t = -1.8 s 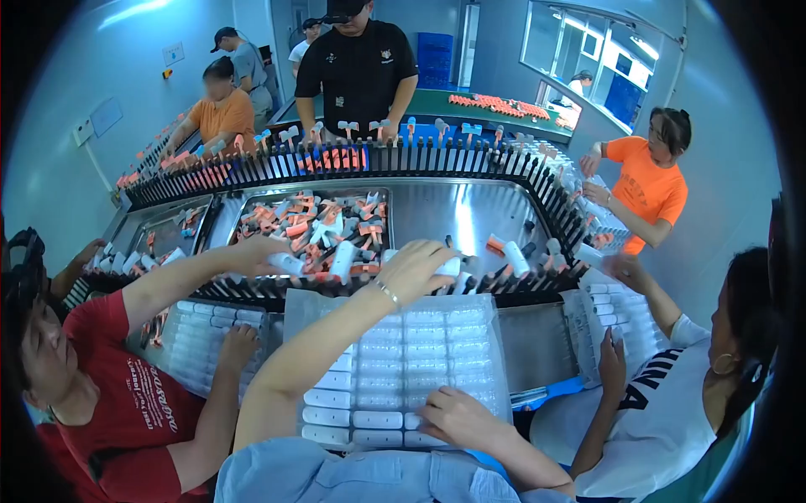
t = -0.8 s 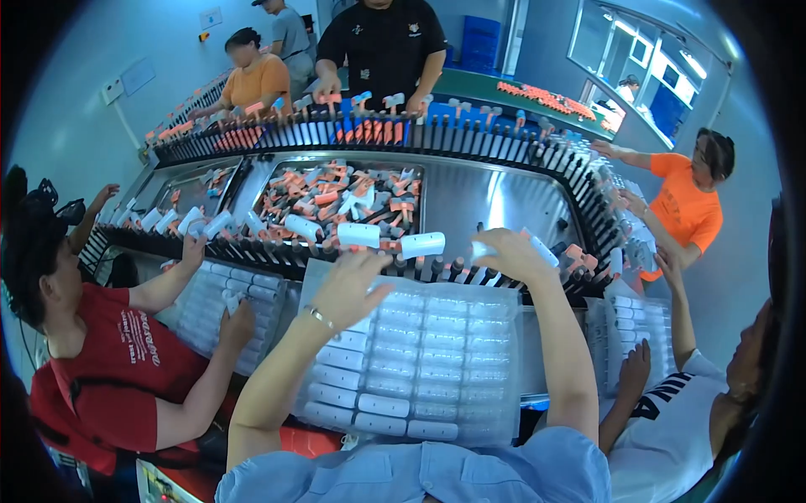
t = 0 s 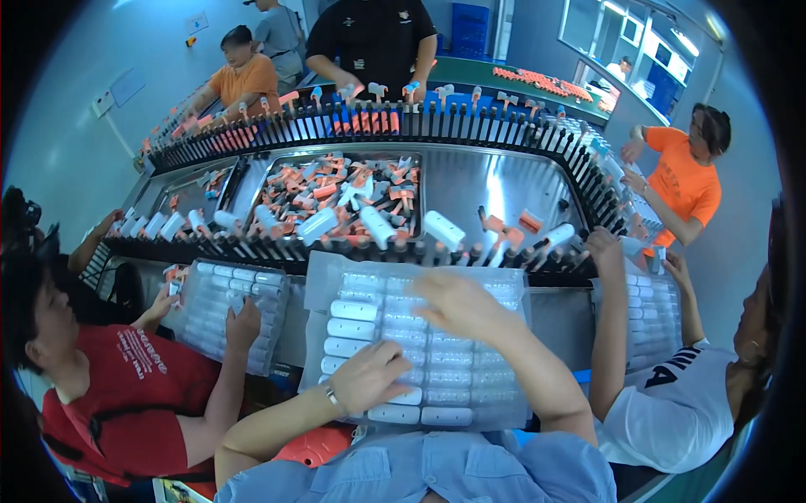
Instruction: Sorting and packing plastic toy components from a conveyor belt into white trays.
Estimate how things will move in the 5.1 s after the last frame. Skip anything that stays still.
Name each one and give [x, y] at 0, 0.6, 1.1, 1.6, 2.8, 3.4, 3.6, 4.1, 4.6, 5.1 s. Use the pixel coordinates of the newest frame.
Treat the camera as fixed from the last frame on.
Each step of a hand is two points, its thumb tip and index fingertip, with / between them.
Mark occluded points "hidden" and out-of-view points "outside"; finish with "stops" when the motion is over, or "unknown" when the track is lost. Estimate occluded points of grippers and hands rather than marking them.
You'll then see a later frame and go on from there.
white plastic shell: [402, 395] [432, 364] [467, 296] [465, 297] [439, 274] [471, 225] [445, 216] [393, 227] [320, 233] [270, 235]
white plastic shell: [446, 415] [443, 415] [462, 384] [584, 261] [458, 235] stops
white plastic shell: [393, 414] [393, 414] [393, 414] [393, 414] [393, 414] [398, 410] [408, 406] [428, 389] [556, 270] [497, 226]
left hand: [409, 391]/[408, 372] [420, 374]/[420, 349] [470, 309]/[462, 284] [470, 309]/[462, 286] [443, 266]/[445, 268] [478, 227]/[456, 226] [451, 221]/[430, 216] [398, 234]/[376, 224] [314, 219]/[308, 216] [346, 313]/[349, 300]
right hand: [420, 313]/[413, 291] [444, 427]/[450, 408] [453, 399]/[454, 370] [582, 255]/[589, 248] [402, 423]/[407, 412] [406, 422]/[404, 400] [409, 421]/[409, 399] [433, 410]/[432, 386] [556, 277]/[562, 264] [492, 243]/[506, 207]

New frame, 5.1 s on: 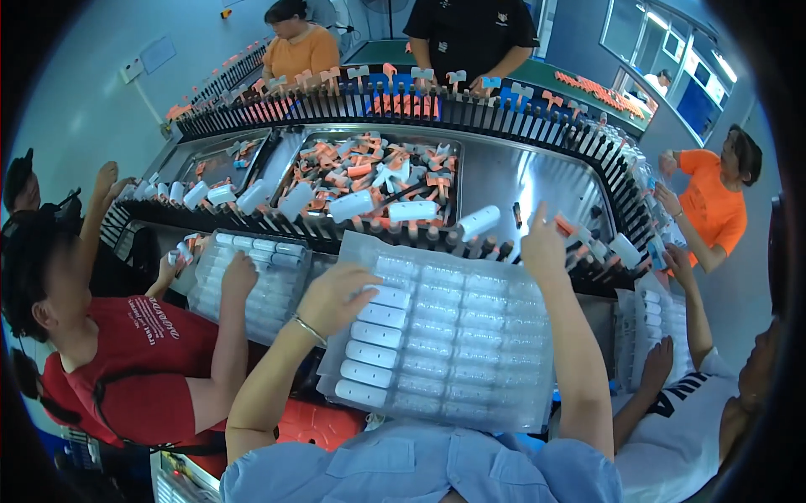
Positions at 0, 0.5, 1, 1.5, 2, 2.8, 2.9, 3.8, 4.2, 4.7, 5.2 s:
white plastic shell: [539, 221] [589, 245] [589, 245] [589, 245] [589, 245] hidden hidden hidden hidden hidden hidden
white plastic shell: [385, 297] [382, 271] [366, 249] [487, 287] [498, 290] [502, 295] [504, 295] [490, 297] [409, 242] [417, 257] [472, 223]
white plastic shell: [382, 316] [382, 316] [391, 293] [509, 314] [517, 319] [607, 288] [609, 286] [512, 231] [474, 236] stops
left hand: [371, 292]/[376, 279] [381, 265]/[378, 260] [370, 237]/[376, 246] [498, 292]/[491, 279] [503, 292]/[496, 279] [504, 298]/[498, 283] [505, 298]/[499, 283] [498, 298]/[491, 284] [415, 230]/[417, 237] [424, 243]/[423, 246] [478, 233]/[463, 215]
right hand: [529, 239]/[548, 203] [392, 321]/[396, 318] [389, 304]/[400, 286] [496, 319]/[503, 300] [510, 322]/[511, 304] [597, 293]/[607, 279] [600, 290]/[610, 276] [513, 243]/[525, 232] [438, 317]/[440, 308] [369, 382]/[368, 373] [376, 382]/[374, 362]

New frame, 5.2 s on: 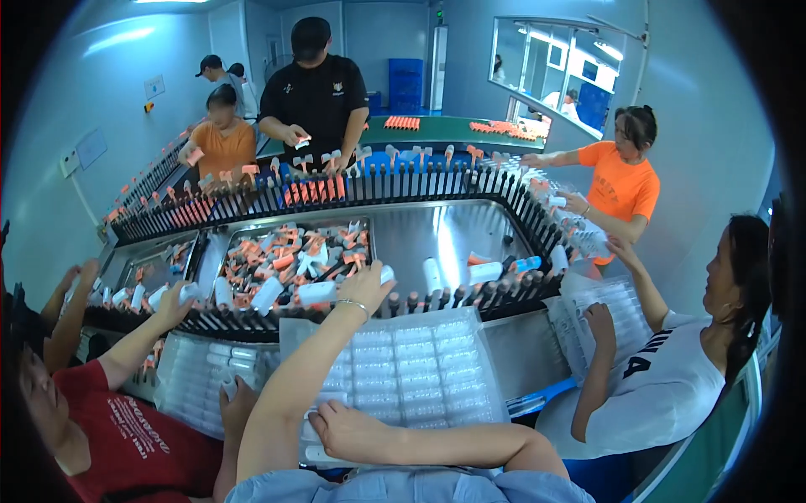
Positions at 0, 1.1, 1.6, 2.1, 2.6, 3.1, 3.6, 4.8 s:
white plastic shell: [383, 275] [247, 288] hidden hidden hidden hidden hidden hidden
white plastic shell: [329, 400] [329, 400] [345, 371] [299, 361] [356, 278] [323, 267] [264, 285] hidden
white plastic shell: [339, 416] [339, 416] [327, 413] [316, 409] [312, 410] [351, 382] [401, 271] hidden
white plastic shell: [315, 429] [413, 259] [401, 262] [386, 265] hidden hidden hidden hidden
white plastic shell: [321, 454] [321, 454] [321, 454] [321, 454] [321, 454] [321, 454] [321, 454] [393, 262]
left hand: [392, 283]/[375, 270] [312, 383]/[310, 374] [356, 380]/[343, 368] [302, 356]/[301, 349] [361, 276]/[346, 270] [338, 273]/[319, 267] [297, 376]/[295, 364] [386, 272]/[399, 252]
right hand: [329, 435]/[322, 418] [408, 263]/[415, 255] [363, 319]/[359, 310] [329, 421]/[326, 415] [326, 411]/[321, 403] [356, 385]/[360, 361] [403, 276]/[388, 259] [488, 362]/[497, 343]

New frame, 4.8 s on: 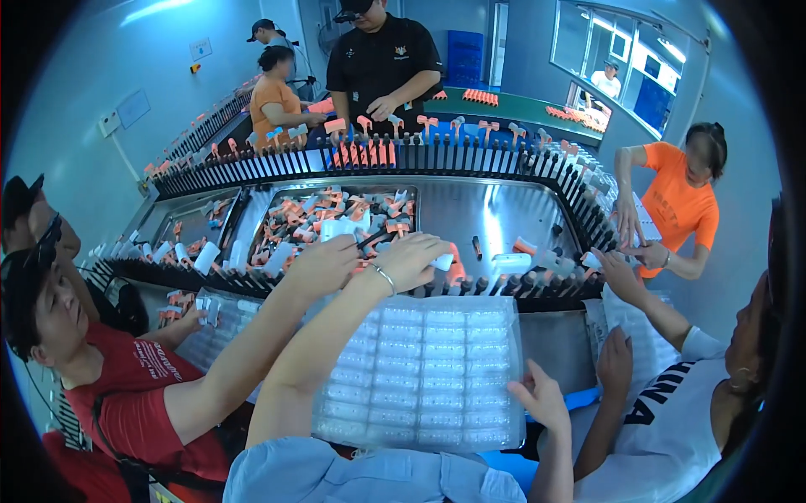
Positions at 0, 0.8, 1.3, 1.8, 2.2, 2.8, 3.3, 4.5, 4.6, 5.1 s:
clear plastic tray: [419, 371] [418, 373] [420, 369] [428, 377] [398, 379] hidden hidden hidden hidden hidden
white plastic shell: [442, 262] [356, 247] hidden hidden hidden hidden hidden hidden hidden hidden
white plastic shell: hidden hidden hidden hidden hidden hidden hidden [330, 290] [321, 290] [397, 259]
white plastic shell: hidden hidden hidden hidden hidden hidden [333, 333] [310, 244] [202, 248] [202, 248]
left hand: [432, 269]/[450, 251] [374, 251]/[350, 247] [322, 363]/[305, 354] [322, 377]/[323, 380] [278, 411]/[278, 386] outside [293, 449]/[294, 441] [333, 297]/[322, 278] [329, 293]/[325, 281] [392, 268]/[402, 250]
right hand: [514, 383]/[528, 364] [532, 376]/[524, 369] [543, 372]/[537, 359] [573, 377]/[561, 358] [596, 365]/[577, 335] [429, 338]/[417, 321] [401, 315]/[402, 304] [353, 266]/[359, 238] [365, 284]/[367, 264] [434, 317]/[436, 305]

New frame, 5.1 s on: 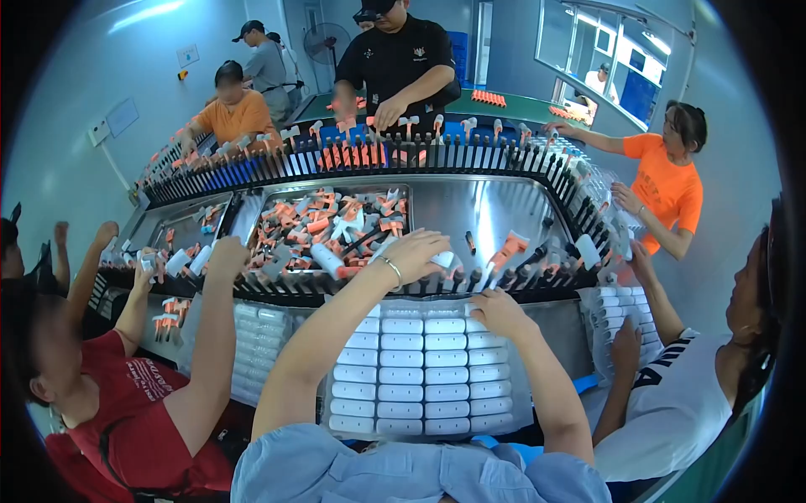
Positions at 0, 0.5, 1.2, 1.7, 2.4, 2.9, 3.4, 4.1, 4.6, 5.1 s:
white plastic shell: [442, 259] [388, 243] [346, 258] hidden hidden hidden hidden hidden hidden hidden
white plastic shell: [477, 309] [446, 247] [457, 252] [457, 252] [457, 252] [457, 252] [457, 252] hidden hidden hidden
white plastic shell: hidden hidden [477, 320] [498, 329] [561, 281] [515, 239] hidden hidden hidden hidden
white plastic shell: [402, 326] [402, 326] [402, 326] [415, 323] [433, 319] [435, 316] [461, 268] [417, 245] [351, 254] [351, 254]
white plastic shell: hidden hidden [482, 341] [482, 341] [482, 341] [482, 341] [477, 337] [516, 312] [498, 292] [507, 240]
left hand: [437, 269]/[447, 250] [392, 252]/[381, 244] [404, 323]/[405, 314] [414, 329]/[410, 313] [446, 326]/[434, 308] [446, 320]/[438, 306] [473, 275]/[460, 260] [425, 249]/[407, 242] [446, 322]/[445, 312] [452, 328]/[449, 313]
right hand: [475, 315]/[475, 303] [443, 249]/[457, 247] [461, 320]/[461, 307] [495, 336]/[495, 318] [555, 275]/[553, 272] [497, 250]/[510, 228] [476, 342]/[477, 332] [515, 299]/[507, 296] [500, 295]/[507, 275] [504, 245]/[514, 237]

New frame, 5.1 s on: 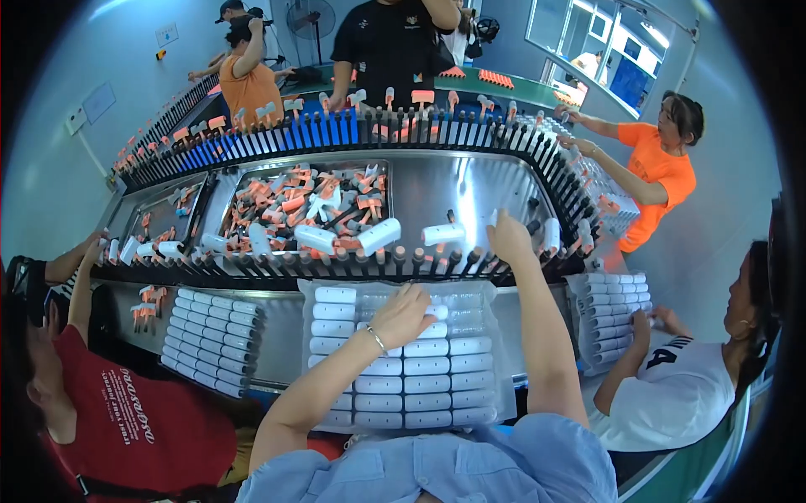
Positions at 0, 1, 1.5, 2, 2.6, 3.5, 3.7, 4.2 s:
white plastic shell: [492, 224] [425, 237] [425, 237] [425, 237] hidden hidden hidden hidden
white plastic shell: [432, 313] [494, 219] [445, 228] [458, 240] [458, 240] hidden hidden hidden
white plastic shell: [470, 346] [468, 327] [504, 222] [497, 235] hidden hidden hidden hidden
white plastic shell: [431, 331] [431, 331] [431, 331] [447, 327] [474, 223] [403, 234] stops
white plastic shell: [471, 363] [471, 363] [471, 363] [471, 363] [490, 351] [524, 223] [510, 222] hidden
white plastic shell: [426, 348] [426, 348] [426, 348] [426, 348] [426, 348] [444, 337] [445, 338] [450, 296]
left hand: [430, 319]/[426, 303] [504, 228]/[485, 222] [445, 239]/[430, 230] [452, 329]/[446, 320] [483, 226]/[464, 221] [456, 320]/[456, 310] [458, 339]/[455, 331] [475, 294]/[462, 280]
right hand: [489, 229]/[499, 220] [482, 330]/[486, 316] [482, 230]/[492, 219] [461, 276]/[463, 256] [488, 359]/[491, 346] [524, 217]/[530, 215] [491, 237]/[512, 216] [497, 369]/[495, 357]

